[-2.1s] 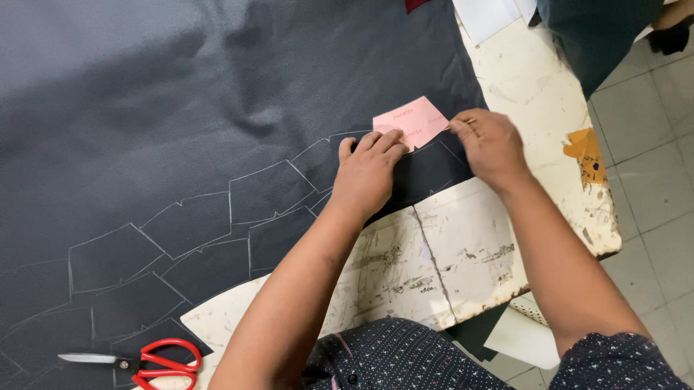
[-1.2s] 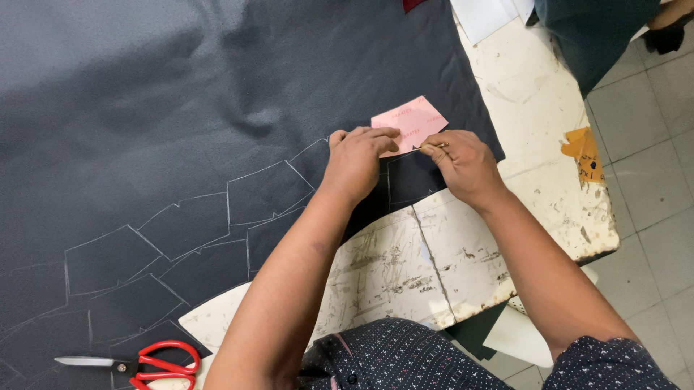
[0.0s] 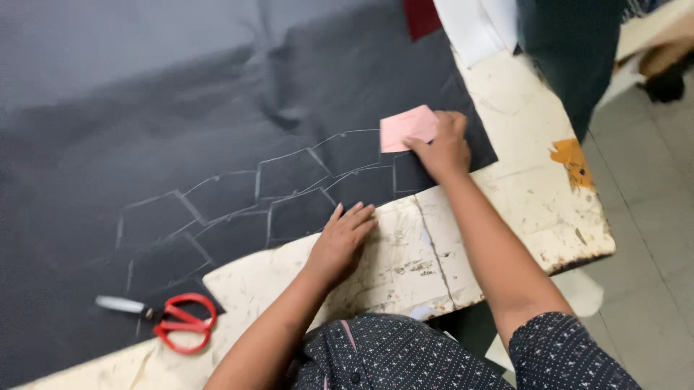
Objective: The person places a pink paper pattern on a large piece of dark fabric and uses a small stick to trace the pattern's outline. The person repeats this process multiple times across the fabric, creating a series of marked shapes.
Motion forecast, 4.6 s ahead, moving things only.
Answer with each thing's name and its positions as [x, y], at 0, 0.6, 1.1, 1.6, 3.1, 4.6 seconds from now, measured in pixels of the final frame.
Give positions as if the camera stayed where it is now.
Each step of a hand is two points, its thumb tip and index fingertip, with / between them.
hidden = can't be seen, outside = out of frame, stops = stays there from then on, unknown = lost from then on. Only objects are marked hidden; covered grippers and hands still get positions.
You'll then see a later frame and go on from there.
pink paper pattern: [409, 128] [326, 192] [37, 248] [37, 248] [37, 248] outside
small marking stick: hidden hidden [98, 253] [218, 257] hidden outside
red-handled scissors: [163, 317] [158, 329] [82, 356] stops
large dark fabric sheet: [217, 146] [217, 146] [78, 178] [41, 183] [1, 220] outside
left hand: [357, 238]/[373, 221] [173, 325]/[151, 311] outside outside outside outside
right hand: [402, 138]/[434, 111] [342, 202]/[358, 209] [59, 264]/[87, 234] [188, 244]/[228, 241] [338, 168]/[359, 163] outside

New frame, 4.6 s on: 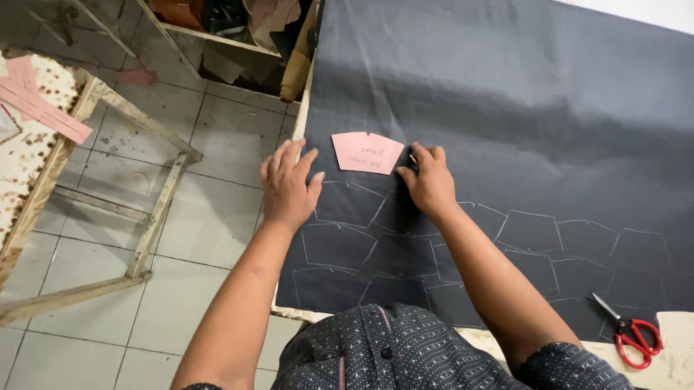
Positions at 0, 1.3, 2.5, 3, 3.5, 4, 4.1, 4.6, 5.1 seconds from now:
pink paper pattern: [367, 153] [353, 160] [352, 163] [352, 164] [358, 164] [327, 162] stops
small marking stick: [413, 158] [404, 162] [403, 165] [403, 167] [403, 168] [348, 163] [335, 162] [326, 145] [334, 137]
left hand: [320, 175]/[314, 152] [326, 170]/[324, 137] [324, 174]/[318, 146] [325, 175]/[318, 149] [332, 172]/[342, 166] [389, 217]/[374, 174] stops
right hand: [399, 167]/[415, 141] [378, 178]/[395, 156] [379, 180]/[393, 159] [380, 181]/[393, 160] [383, 180]/[396, 160] [345, 150]/[346, 146] [332, 159]/[336, 158] [317, 149]/[322, 149] [326, 138]/[331, 136]

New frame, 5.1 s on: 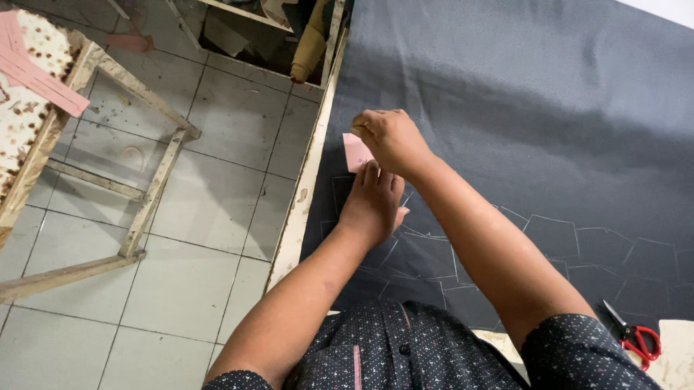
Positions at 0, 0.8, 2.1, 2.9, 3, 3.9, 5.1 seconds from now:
pink paper pattern: [357, 152] [357, 152] [357, 152] [387, 155] [421, 150] [451, 173] [454, 173]
small marking stick: [359, 126] [408, 132] [409, 181] [460, 166] [458, 171] [478, 181] [477, 191]
left hand: [405, 212]/[394, 168] [395, 195]/[398, 172] [401, 130]/[388, 155] [361, 156]/[361, 135] [382, 155]/[383, 148] [401, 182]/[400, 175] [399, 181]/[400, 175]
right hand: [351, 126]/[355, 124] [402, 136]/[402, 133] [405, 185]/[404, 179] [456, 169]/[442, 166] [461, 170]/[445, 175] [466, 184]/[467, 180] [466, 194]/[466, 184]

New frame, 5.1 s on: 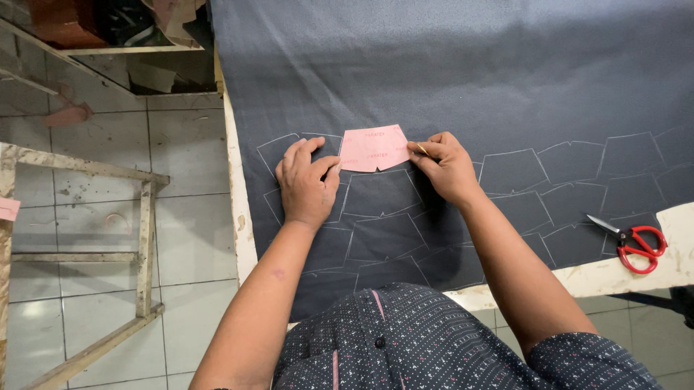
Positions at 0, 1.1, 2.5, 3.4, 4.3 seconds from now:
small marking stick: [423, 149] [423, 150] [342, 145] [409, 116] [431, 156]
left hand: [338, 168]/[337, 162] [338, 167]/[337, 163] [388, 187]/[387, 164] [383, 185]/[385, 167] [379, 136]/[376, 137]
right hand: [413, 156]/[410, 145] [410, 157]/[409, 147] [337, 143]/[341, 143] [401, 117]/[403, 115] [419, 158]/[421, 155]

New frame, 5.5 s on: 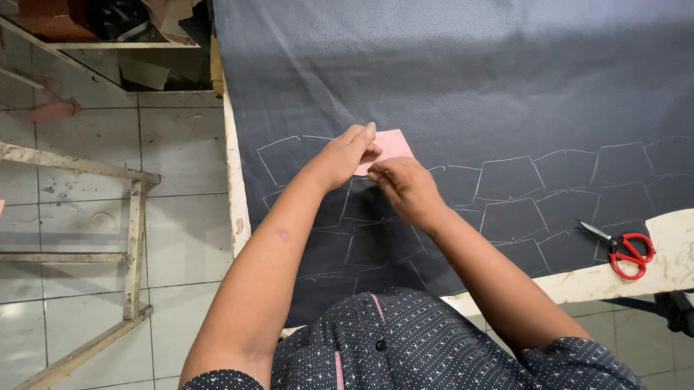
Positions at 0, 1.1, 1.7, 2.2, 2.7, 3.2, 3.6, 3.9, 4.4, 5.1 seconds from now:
pink paper pattern: [386, 147] [493, 147] [579, 190] [535, 148] [545, 142] [544, 145] [537, 147] [539, 146] [523, 144] [549, 148]
small marking stick: [376, 174] [511, 141] [534, 147] [491, 110] [487, 114] [488, 116] [486, 117] [485, 117] [482, 107] [424, 148]
left hand: [372, 123]/[379, 140] [395, 220]/[388, 184] [398, 217]/[391, 180] [410, 144]/[404, 121] [409, 143]/[404, 131] [413, 144]/[406, 134] [413, 146]/[404, 134] [417, 147]/[406, 136] [454, 165]/[447, 142] [484, 188]/[469, 148]
right hand: [374, 178]/[375, 170] [487, 142]/[494, 138] [512, 152]/[515, 138] [465, 121]/[473, 115] [463, 128]/[475, 126] [465, 130]/[476, 128] [464, 131]/[476, 128] [463, 131]/[476, 128] [463, 126]/[478, 111] [418, 153]/[421, 151]

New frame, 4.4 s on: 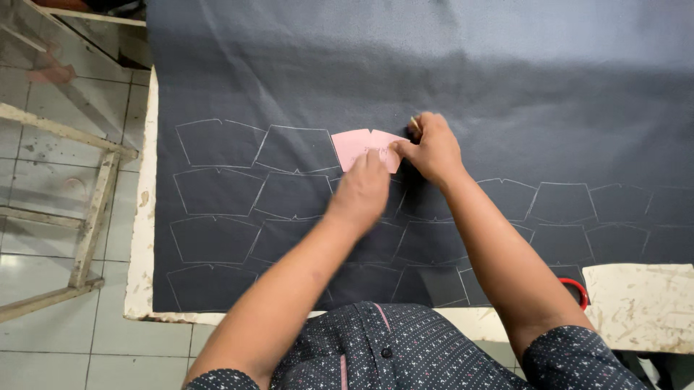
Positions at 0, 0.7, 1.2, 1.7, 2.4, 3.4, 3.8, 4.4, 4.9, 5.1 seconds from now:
pink paper pattern: [367, 147] [347, 146] [347, 146] [347, 146] [347, 146] [347, 146] [347, 146] [347, 146] [436, 165] [474, 157]
small marking stick: [414, 122] [342, 153] [338, 121] [378, 119] [388, 122] [420, 153] [412, 172] [368, 172] [456, 160] [484, 153]
left hand: [382, 177]/[378, 153] [404, 204]/[392, 160] [407, 206]/[390, 160] [404, 204]/[389, 161] [402, 204]/[389, 163] [397, 143]/[386, 155] [385, 124]/[375, 149] [386, 123]/[385, 144] [378, 156]/[378, 150] [412, 177]/[413, 172]
right hand: [393, 138]/[411, 125] [333, 157]/[340, 155] [325, 123]/[330, 123] [368, 120]/[372, 120] [379, 125]/[382, 123] [414, 154]/[413, 152] [406, 173]/[405, 173] [362, 175]/[360, 171] [456, 160]/[441, 162] [459, 164]/[466, 151]

